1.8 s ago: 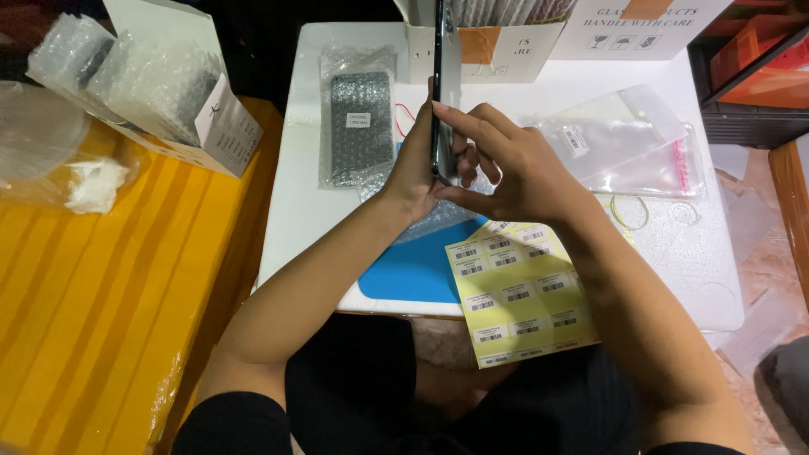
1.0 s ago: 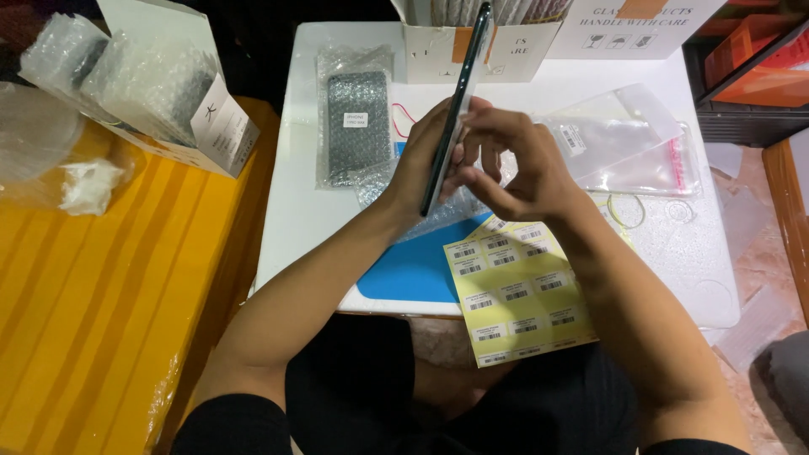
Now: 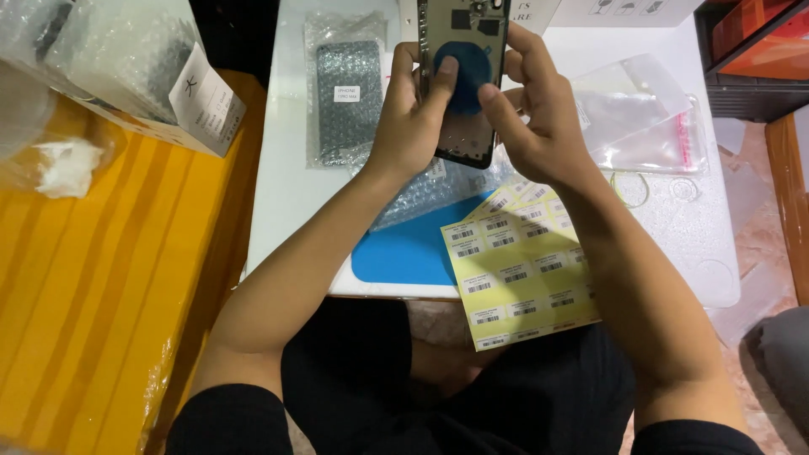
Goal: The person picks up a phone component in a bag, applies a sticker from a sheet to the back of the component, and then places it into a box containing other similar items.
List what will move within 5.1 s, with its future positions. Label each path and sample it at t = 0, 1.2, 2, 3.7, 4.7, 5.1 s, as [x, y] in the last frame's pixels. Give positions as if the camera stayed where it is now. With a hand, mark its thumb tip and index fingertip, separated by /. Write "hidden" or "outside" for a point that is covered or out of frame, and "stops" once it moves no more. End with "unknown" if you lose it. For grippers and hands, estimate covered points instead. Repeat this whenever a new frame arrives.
phone back housing with blue disc: [463, 73] [631, 43] [627, 38] [694, 28] [595, 80] [615, 68]
clear plastic bag with white header: [622, 104] [622, 104] [622, 104] [465, 42] [467, 50] [461, 40]
labeled bubble wrap pouch: [423, 183] [383, 153] [367, 131] [360, 149] stops
left hand: [450, 62]/[443, 65] [426, 162]/[434, 88] [500, 155]/[504, 112] [393, 42]/[396, 37] [449, 61]/[441, 62] [432, 43]/[420, 48]
right hand: [485, 86]/[486, 27] outside/[692, 14] outside/[690, 13] [785, 5]/outside [598, 116]/[523, 42] [626, 90]/[550, 6]

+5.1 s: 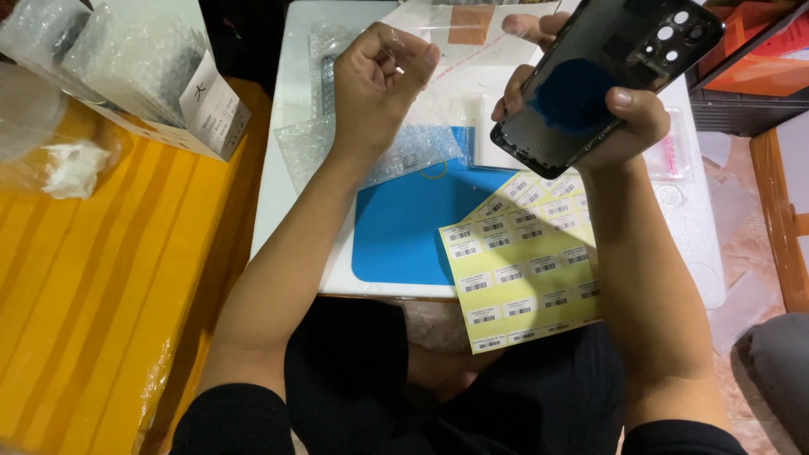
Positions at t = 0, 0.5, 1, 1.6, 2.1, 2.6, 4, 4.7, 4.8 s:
phone back housing with blue disc: [602, 78] [612, 75] [457, 186] [469, 153] [532, 98] [572, 93] [516, 110] [497, 136] [492, 134]
clear plastic bag with white header: [461, 51] [463, 45] [433, 85] [416, 43] [420, 65] [451, 76] [407, 61] [419, 51] [418, 52]
left hand: [435, 54]/[424, 58] [421, 44]/[421, 33] [416, 56]/[412, 35] [393, 33]/[416, 22] [429, 61]/[416, 30] [474, 136]/[457, 51] [403, 40]/[387, 19] [460, 88]/[447, 60] [467, 96]/[454, 65]
right hand: [612, 98]/[543, 22] [613, 108]/[563, 37] [466, 211]/[426, 130] [465, 194]/[443, 103] [536, 126]/[483, 76] [599, 106]/[522, 14] [516, 95]/[508, 81] [481, 115]/[482, 54] [482, 111]/[485, 51]

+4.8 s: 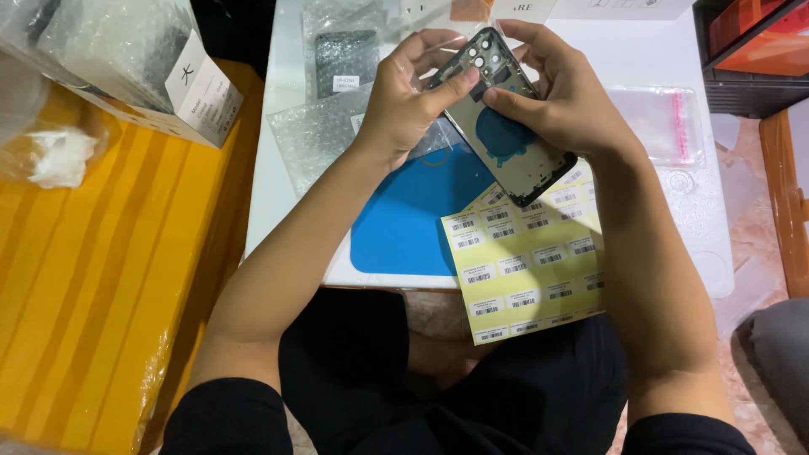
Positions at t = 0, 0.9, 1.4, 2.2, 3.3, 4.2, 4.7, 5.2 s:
phone back housing with blue disc: [502, 118] [385, 15] [404, 24] [425, 30] [432, 38] [452, 59] [446, 58] [453, 53]
clear plastic bag with white header: [423, 28] [265, 25] [282, 38] [320, 30] [328, 35] [351, 37] [349, 40] [343, 36]
labeled bubble wrap pouch: [360, 133] [379, 127] [379, 129] [407, 159] [405, 175] [414, 169] stops
small zip bag of parts: hidden hidden hidden hidden [471, 137] [473, 67] [472, 71] [482, 71]
left hand: [476, 75]/[462, 42] outside [356, 7]/outside [378, 6]/[361, 13] [388, 13]/[370, 4] [410, 29]/[397, 21] [405, 31]/[390, 27] [399, 28]/[380, 18]
right hand: [491, 92]/[495, 26] [441, 133]/[461, 123] [445, 117]/[460, 125] [474, 124]/[451, 115] [477, 147]/[475, 148] [503, 60]/[504, 61] [500, 58]/[499, 52] [558, 8]/[554, 22]

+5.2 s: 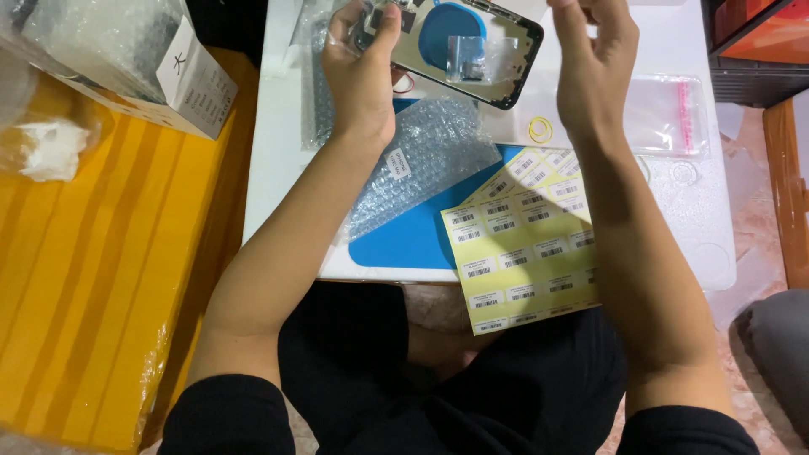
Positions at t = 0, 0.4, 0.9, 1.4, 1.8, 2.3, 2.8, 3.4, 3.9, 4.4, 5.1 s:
phone back housing with blue disc: [450, 40] [440, 40] [415, 31] [426, 26] [430, 39] [419, 128] [479, 243] [456, 237] [462, 227] stops
clear plastic bag with white header: [335, 23] [335, 23] [405, 32] [424, 31] [427, 39] [410, 112] [479, 244] [455, 225] [461, 221] stops
small zip bag of parts: [480, 59] [473, 71] [420, 54] [444, 56] [449, 77] [425, 175] [470, 281] [449, 280] [456, 268] stops
left hand: [393, 14]/[373, 4] [399, 12]/[381, 5] [404, 19]/[402, 13] [452, 48]/[447, 39] [480, 78]/[477, 58] [444, 188]/[449, 169] [479, 302]/[477, 268] [436, 312]/[446, 293] [445, 294]/[446, 287] [431, 306]/[426, 288] [434, 307]/[423, 280]
right hand: outside/[555, 7] [525, 53]/[505, 15] [486, 85]/[500, 13] [492, 89]/[492, 7] [502, 103]/[514, 39] [524, 184]/[509, 99] [515, 376]/[528, 307] [490, 325]/[481, 303] [455, 326]/[457, 325] [445, 318]/[449, 319] [443, 319]/[452, 331]

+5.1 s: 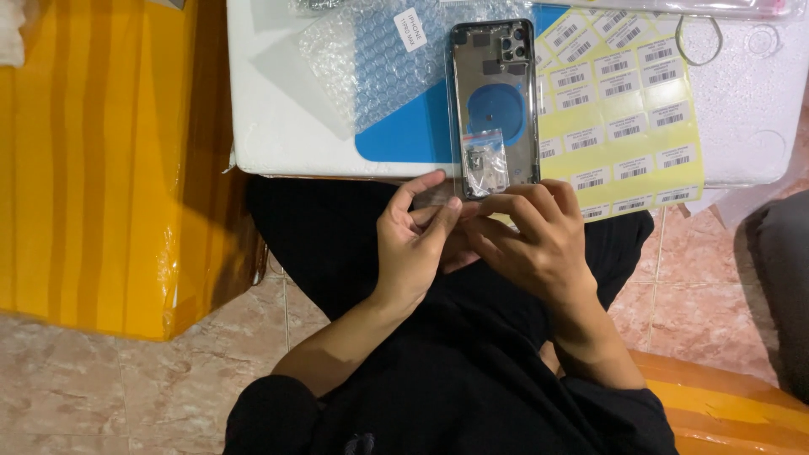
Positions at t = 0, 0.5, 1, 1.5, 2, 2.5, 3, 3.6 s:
phone back housing with blue disc: [496, 110] [490, 103] [486, 105] [510, 103] stops
small zip bag of parts: [484, 162] [475, 156] [469, 156] [492, 155] stops
left hand: [459, 202]/[445, 173] [445, 196]/[433, 181] [439, 195]/[430, 189] [448, 195]/[445, 181] [428, 86]/[406, 122] [373, 41]/[368, 86] [370, 49]/[365, 90] [373, 55]/[367, 98]
right hand: [468, 215]/[477, 227] [508, 216]/[521, 223] outside outside outside outside outside outside

